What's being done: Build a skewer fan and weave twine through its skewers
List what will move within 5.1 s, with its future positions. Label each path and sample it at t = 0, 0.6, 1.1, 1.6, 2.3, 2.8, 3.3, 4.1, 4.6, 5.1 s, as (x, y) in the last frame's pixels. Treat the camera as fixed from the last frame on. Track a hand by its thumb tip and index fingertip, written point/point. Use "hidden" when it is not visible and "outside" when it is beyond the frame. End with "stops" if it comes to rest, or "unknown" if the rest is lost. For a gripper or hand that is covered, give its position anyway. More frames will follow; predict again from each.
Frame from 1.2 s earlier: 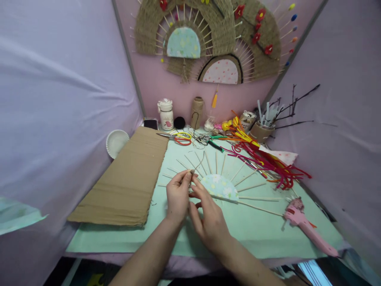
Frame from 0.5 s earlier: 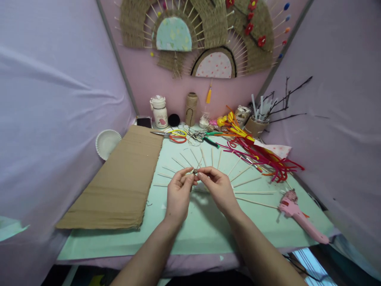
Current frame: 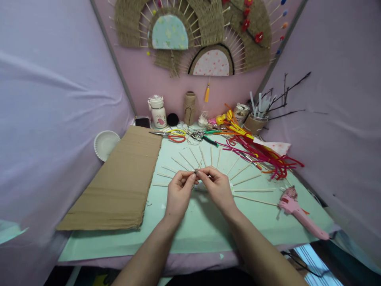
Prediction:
small jute twine tassel: (196, 179) (196, 181) (197, 182) (197, 184) (198, 186) (197, 183) (193, 181) (215, 209) (215, 215) (214, 213)
left hand: (196, 174)/(195, 174) (198, 175)/(197, 177) (198, 175)/(196, 175) (197, 175)/(196, 174) (198, 174)/(195, 174) (197, 174)/(196, 171) (192, 170)/(188, 169) (216, 211)/(220, 211) (212, 199)/(211, 200) (211, 193)/(207, 197)
right hand: (199, 171)/(196, 175) (199, 173)/(198, 175) (199, 174)/(198, 175) (200, 174)/(199, 179) (201, 173)/(199, 177) (199, 177)/(196, 178) (197, 182)/(194, 178) (225, 199)/(222, 203) (226, 195)/(227, 199) (222, 193)/(227, 200)

